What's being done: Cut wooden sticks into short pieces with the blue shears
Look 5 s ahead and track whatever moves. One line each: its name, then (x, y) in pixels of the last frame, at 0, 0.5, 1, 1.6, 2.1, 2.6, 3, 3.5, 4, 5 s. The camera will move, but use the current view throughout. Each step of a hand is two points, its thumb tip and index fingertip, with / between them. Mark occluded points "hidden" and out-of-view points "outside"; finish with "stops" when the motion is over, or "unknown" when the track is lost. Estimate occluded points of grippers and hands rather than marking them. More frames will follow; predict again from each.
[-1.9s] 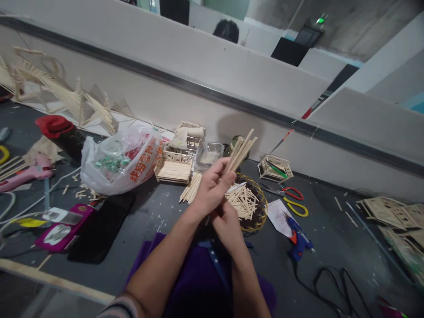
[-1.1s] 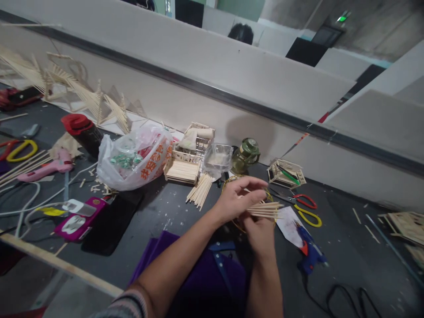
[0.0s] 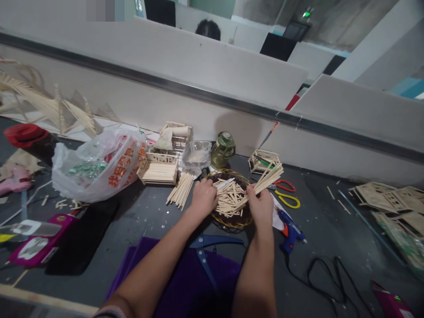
bundle of long wooden sticks: (260, 186) (257, 189) (262, 187) (262, 187) (264, 187) (243, 185) (235, 179) (226, 184) stops
left hand: (217, 194)/(214, 196) (215, 189)/(216, 189) (228, 208)/(227, 199) (219, 191)/(220, 192) (228, 202)/(226, 206) (221, 192)/(222, 193) (219, 188)/(220, 189) (215, 187)/(216, 187) (204, 184)/(201, 177) (208, 181)/(207, 176)
right hand: (250, 188)/(248, 188) (248, 189)/(246, 190) (252, 187)/(250, 187) (254, 187)/(252, 187) (255, 187)/(252, 187) (240, 192)/(239, 192) (239, 189)/(238, 187) (237, 194)/(233, 187) (236, 194)/(230, 190) (236, 196)/(231, 195)

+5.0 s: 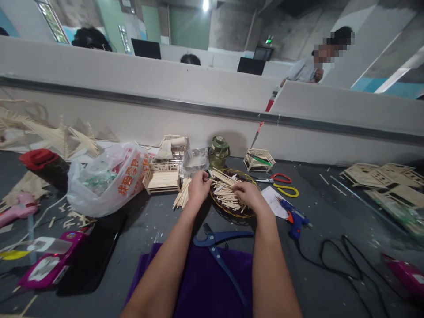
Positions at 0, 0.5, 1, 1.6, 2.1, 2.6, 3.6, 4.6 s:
left hand: (210, 181)/(209, 177) (217, 178)/(220, 177) (213, 204)/(218, 204) (210, 201)/(214, 201) (212, 201)/(216, 201) (216, 200)/(215, 198) (220, 201)/(220, 196) (212, 196)/(212, 193)
right hand: (238, 192)/(233, 192) (240, 203)/(237, 206) (238, 201)/(235, 202) (241, 199)/(239, 203) (242, 197)/(241, 199) (233, 198)/(232, 201) (223, 197)/(222, 197) (219, 203)/(220, 203)

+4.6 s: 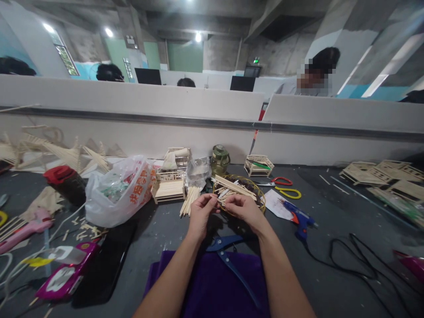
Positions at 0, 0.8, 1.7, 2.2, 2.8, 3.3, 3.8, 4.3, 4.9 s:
blue shears: (225, 250) (221, 249) (225, 215) (217, 220) (228, 209) (228, 210) (223, 216) stops
short wooden stick: (219, 201) (210, 200) (200, 200) (206, 195) (214, 202) (215, 201) (220, 211) (219, 208) (216, 206)
left hand: (217, 199)/(217, 196) (214, 199)/(213, 199) (202, 195)/(201, 192) (209, 197)/(207, 191) (221, 202)/(221, 201) (222, 203)/(225, 204) (223, 207)/(224, 211) (219, 206)/(220, 209) (217, 206)/(219, 208)
right hand: (224, 205)/(225, 206) (225, 254)/(230, 235) (223, 218)/(222, 199) (213, 224)/(210, 213) (231, 214)/(233, 210) (231, 217)/(233, 210) (225, 220)/(228, 222) (223, 217)/(227, 218) (220, 220)/(227, 216)

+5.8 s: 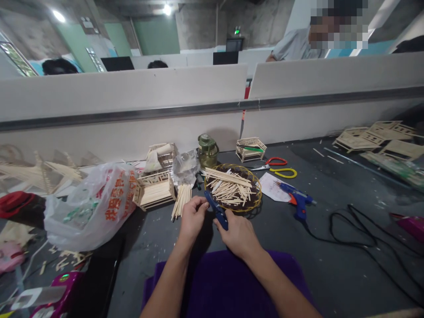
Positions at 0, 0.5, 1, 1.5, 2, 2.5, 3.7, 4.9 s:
blue shears: (219, 213) (219, 212) (221, 211) (221, 216) (223, 213) (221, 215) (221, 210) (247, 203)
left hand: (207, 204)/(210, 205) (208, 204)/(212, 204) (210, 203)/(211, 203) (209, 204)/(215, 208) (208, 203)/(212, 205) (205, 204)/(211, 204) (209, 200)/(214, 200) (226, 234)/(232, 226)
right hand: (218, 220)/(223, 218) (219, 220)/(222, 217) (221, 219)/(223, 218) (219, 229)/(220, 210) (230, 228)/(228, 216) (221, 228)/(225, 227) (222, 222)/(222, 222) (240, 205)/(234, 215)

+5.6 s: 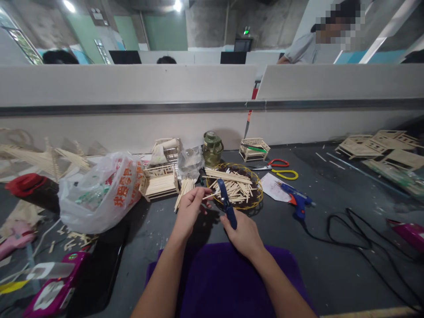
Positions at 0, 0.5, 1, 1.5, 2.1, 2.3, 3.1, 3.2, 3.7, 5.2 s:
blue shears: (227, 205) (218, 207) (220, 209) (220, 207) (229, 203) (229, 204) (223, 209) (223, 208) (221, 210) (224, 204)
left hand: (204, 189)/(211, 192) (210, 197)/(212, 201) (211, 198)/(213, 203) (212, 196)/(216, 197) (212, 195)/(212, 194) (212, 195)/(212, 196) (214, 199)/(214, 202) (214, 199)/(215, 202) (213, 199)/(214, 206) (216, 195)/(216, 199)
right hand: (224, 216)/(224, 216) (218, 220)/(223, 220) (222, 221)/(226, 218) (224, 220)/(226, 218) (224, 217)/(223, 212) (225, 217)/(225, 207) (227, 223)/(227, 206) (227, 224)/(227, 207) (226, 226)/(225, 209) (228, 220)/(226, 214)

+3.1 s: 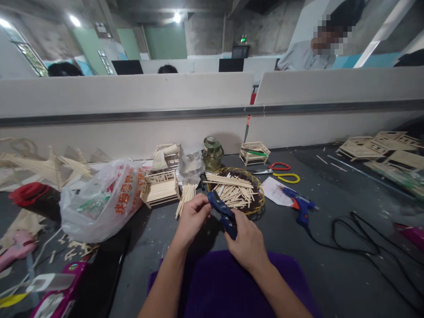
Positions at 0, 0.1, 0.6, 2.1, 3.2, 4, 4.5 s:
right hand: (229, 229)/(229, 212) (229, 230)/(229, 213) (228, 233)/(227, 215) (230, 227)/(228, 220) (230, 230)/(231, 208) (229, 233)/(228, 211) (229, 228)/(229, 221)

